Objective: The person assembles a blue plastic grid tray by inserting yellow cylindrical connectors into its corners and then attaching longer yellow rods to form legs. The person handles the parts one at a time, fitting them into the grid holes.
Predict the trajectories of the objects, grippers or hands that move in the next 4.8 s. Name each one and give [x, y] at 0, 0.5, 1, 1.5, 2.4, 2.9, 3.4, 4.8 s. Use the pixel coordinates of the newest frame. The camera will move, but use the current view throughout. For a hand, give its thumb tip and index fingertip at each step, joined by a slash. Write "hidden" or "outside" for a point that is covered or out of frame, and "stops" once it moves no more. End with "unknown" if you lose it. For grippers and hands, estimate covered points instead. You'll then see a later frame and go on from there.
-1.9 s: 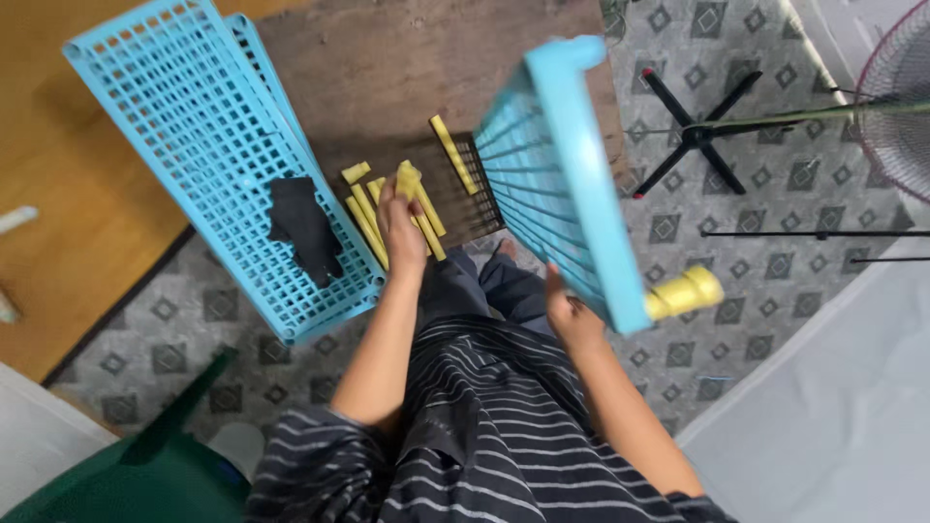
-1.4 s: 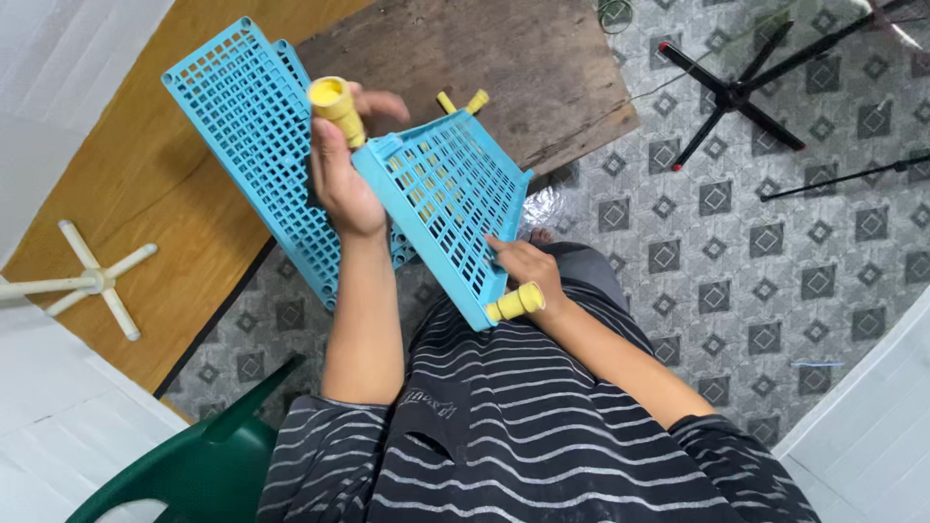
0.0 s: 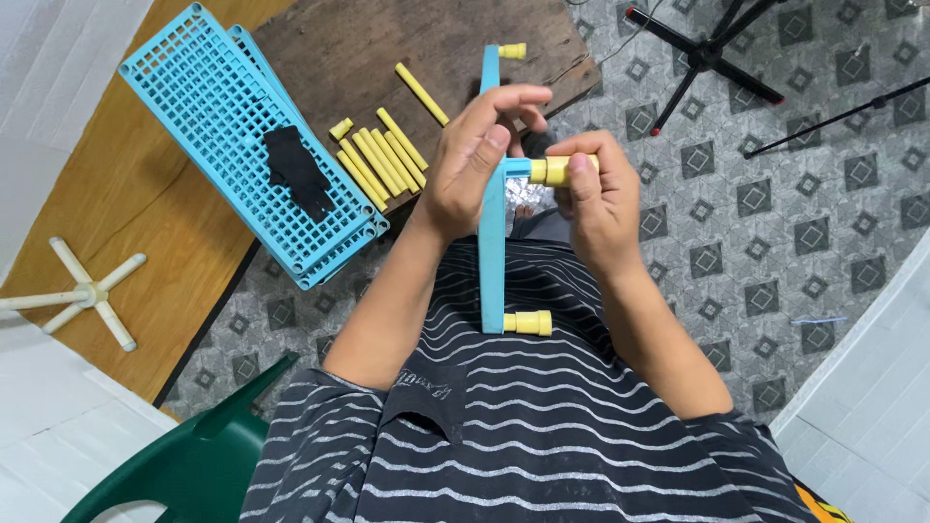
blue plastic grid tray: [493, 196] [491, 204] [493, 211] [500, 212] [484, 213] [447, 188] [480, 148] [482, 157]
short yellow connector: [564, 170] [556, 178] [553, 177] [558, 187] [598, 168] [549, 138] [591, 73] [578, 213]
short yellow connector: [341, 128] [341, 128] [341, 128] [341, 128] [341, 128] [341, 128] [341, 128] [407, 167]
left hand: [501, 133]/[536, 99] [513, 144]/[547, 85] [526, 150]/[541, 84] [531, 156]/[555, 99] [558, 170]/[545, 163] [490, 139]/[484, 102] [360, 169]/[354, 157] [414, 152]/[420, 156]
right hand: [583, 156]/[561, 157] [566, 167]/[549, 164] [551, 166]/[545, 163] [568, 174]/[586, 185] [606, 184]/[595, 160] [512, 224]/[521, 202] [538, 176]/[543, 165] [529, 265]/[533, 252]

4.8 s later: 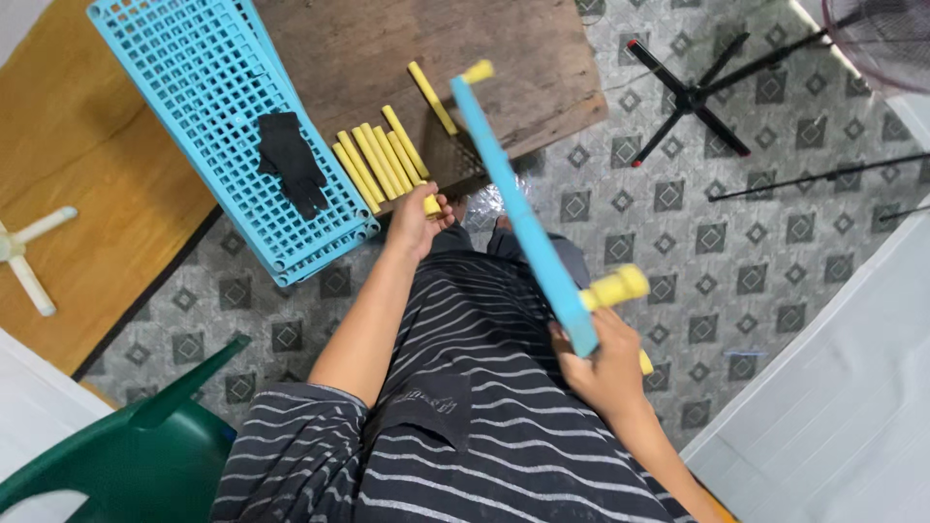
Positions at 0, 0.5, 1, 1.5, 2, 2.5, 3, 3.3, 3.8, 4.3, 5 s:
blue plastic grid tray: [520, 215] [570, 239] [586, 264] [512, 201] [517, 163] [520, 178] [512, 229] [529, 227] [529, 233] [525, 239] [527, 248]
short yellow connector: [613, 288] [660, 234] hidden hidden hidden [549, 124] [539, 187] hidden hidden hidden hidden
short yellow connector: [432, 205] [495, 309] [512, 310] [421, 119] [432, 148] [439, 163] [462, 226] [476, 260] [489, 274] [480, 275] [489, 289]
left hand: [431, 183]/[435, 187] [517, 290]/[492, 278] [529, 279]/[501, 268] [468, 106]/[429, 85] unknown
right hand: [557, 332]/[563, 319] [564, 303]/[587, 280] [669, 204]/[656, 189] [533, 309]/[555, 240] [535, 337]/[528, 326] [518, 304]/[526, 291] [499, 324]/[506, 319] [525, 326]/[531, 322] [533, 328]/[538, 325] [528, 337]/[534, 333] [529, 343]/[537, 338]

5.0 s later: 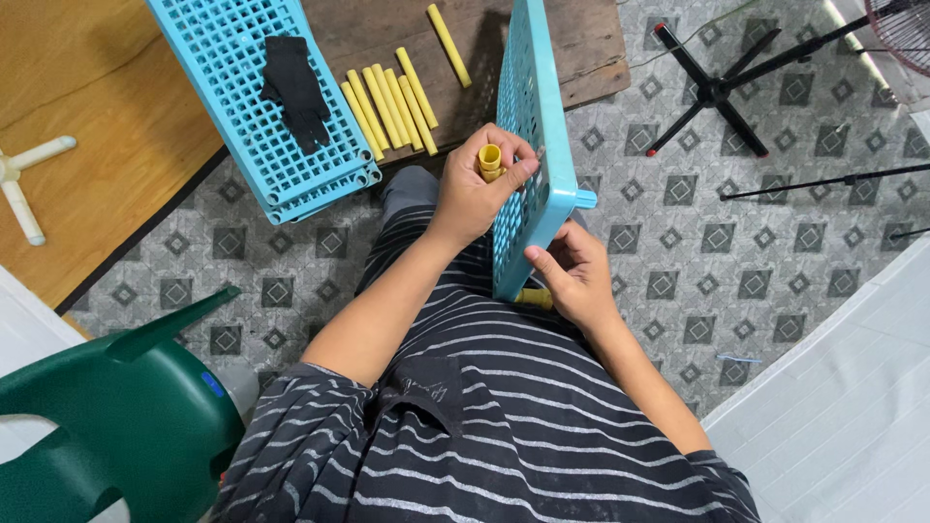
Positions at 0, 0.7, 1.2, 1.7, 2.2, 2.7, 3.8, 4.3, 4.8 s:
blue plastic grid tray: [532, 153] [542, 122] [532, 150] [558, 164] [544, 141] [558, 117] [539, 159] [540, 157] [544, 151]
short yellow connector: hidden hidden [579, 106] [609, 111] hidden hidden [564, 84] hidden hidden
short yellow connector: [490, 161] [416, 129] [514, 207] [543, 232] [569, 228] [631, 205] [581, 217] stops
left hand: [534, 163]/[506, 168] [436, 137]/[423, 120] [542, 208]/[563, 196] [568, 229]/[587, 212] [603, 233]/[618, 207] [570, 193]/[591, 173] [552, 177]/[549, 190] [563, 183]/[558, 192] [565, 186]/[555, 193]
right hand: [528, 251]/[536, 248] [521, 253]/[528, 250] [501, 268]/[508, 264] [534, 271]/[564, 228] [557, 251]/[584, 223] [632, 222]/[626, 197] [575, 225]/[580, 201] [582, 217]/[584, 209] [583, 214]/[576, 218]

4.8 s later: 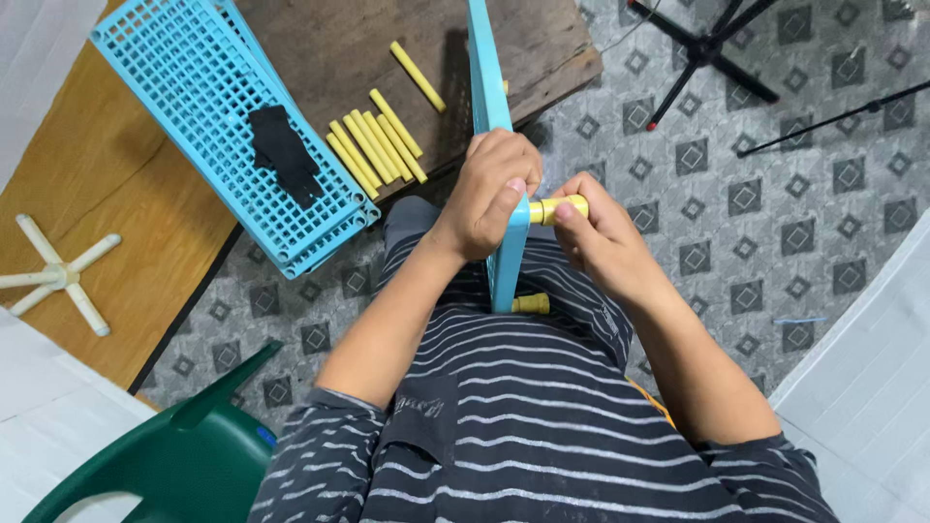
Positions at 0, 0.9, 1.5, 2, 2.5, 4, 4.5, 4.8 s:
blue plastic grid tray: [497, 153] [496, 153] [494, 164] [495, 171] [473, 163] [435, 4] stops
short yellow connector: hidden [507, 83] hidden hidden [523, 115] hidden hidden hidden
short yellow connector: [559, 211] [555, 213] [558, 207] [557, 203] [473, 157] hidden hidden hidden
left hand: [522, 185]/[521, 190] [523, 192]/[519, 196] [520, 185]/[518, 190] [522, 179]/[516, 180] [384, 185]/[411, 149] [430, 93]/[458, 110] [524, 174]/[515, 128] [521, 180]/[525, 129]
right hand: [559, 204]/[555, 207] [562, 212]/[562, 198] [554, 212]/[558, 199] [556, 203]/[558, 191] [501, 270]/[504, 235] [559, 81]/[575, 72] [563, 250]/[605, 248] [565, 262]/[614, 265]

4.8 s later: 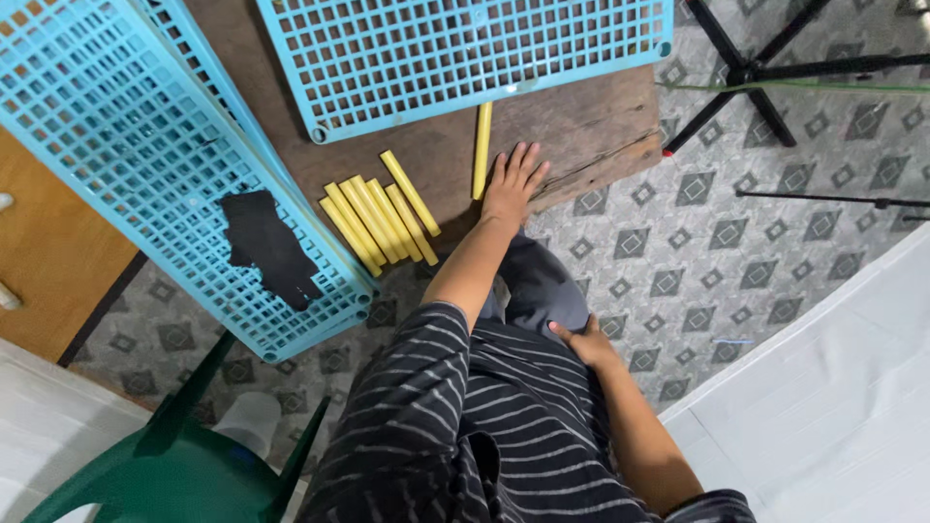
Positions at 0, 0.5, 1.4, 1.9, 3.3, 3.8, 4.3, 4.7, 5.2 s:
blue plastic grid tray: [472, 22] [472, 22] [472, 22] [472, 22] [472, 22] [472, 22] [479, 48] [521, 64] [513, 174]
long yellow rod: [481, 148] [481, 148] [564, 304] [558, 312] [550, 305] [554, 306] [559, 307] [573, 289] [671, 329]
left hand: [526, 217]/[548, 159] [538, 187]/[522, 160] [657, 424]/[673, 408] [564, 232]/[547, 139] [602, 344]/[562, 238] [598, 240]/[561, 151] [440, 5]/outside [503, 37]/[490, 11] [372, 303]/[379, 293]
right hand: [552, 326]/[595, 315] [557, 322]/[597, 320] [554, 276]/[546, 286] [549, 289]/[544, 298] [542, 291]/[538, 298] [540, 290]/[538, 298] [547, 300]/[542, 307] [560, 271]/[550, 269] [697, 292]/[650, 220]

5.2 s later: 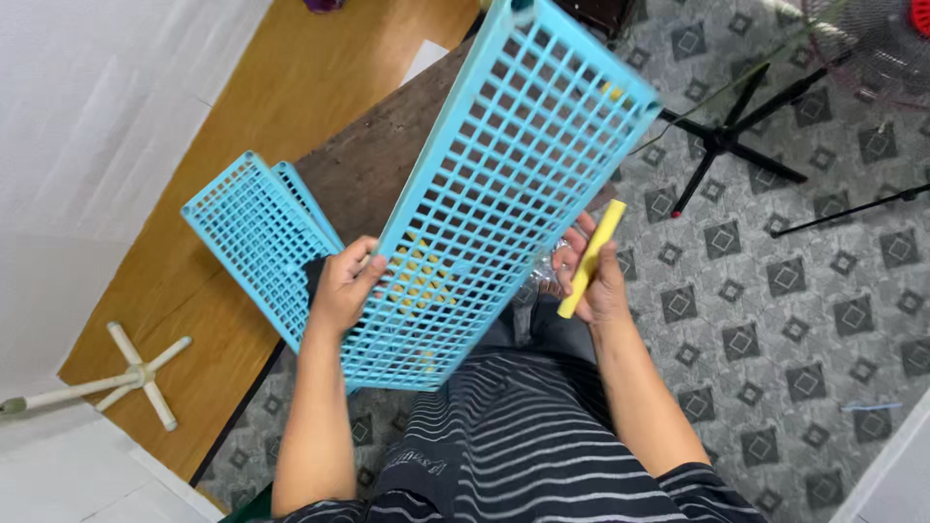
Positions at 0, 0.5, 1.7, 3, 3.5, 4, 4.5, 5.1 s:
blue plastic grid tray: [487, 211] [405, 358] [347, 419] [372, 376] [376, 374] [374, 365] stops
short yellow connector: hidden hidden [276, 463] [307, 399] [297, 393] [306, 385] [300, 383] [310, 388]
short yellow connector: hidden [386, 185] [421, 252] [417, 290] [428, 291] [417, 301] [406, 311] [404, 300]
long yellow rod: [591, 259] [506, 309] [496, 325] [478, 342] [491, 335] [482, 338] [477, 363] [479, 348]
left hand: [382, 259]/[389, 264] [407, 298]/[391, 256] [440, 331]/[420, 300] [453, 328]/[439, 318] [454, 334]/[443, 322] [443, 326]/[426, 288] [427, 343]/[430, 329] [438, 341]/[436, 326]
right hand: [615, 244]/[577, 213] [478, 289]/[482, 281] [500, 344]/[499, 311] [479, 360]/[483, 335] [489, 350]/[503, 343] [478, 350]/[494, 343] [479, 379]/[502, 384] [484, 368]/[503, 363]

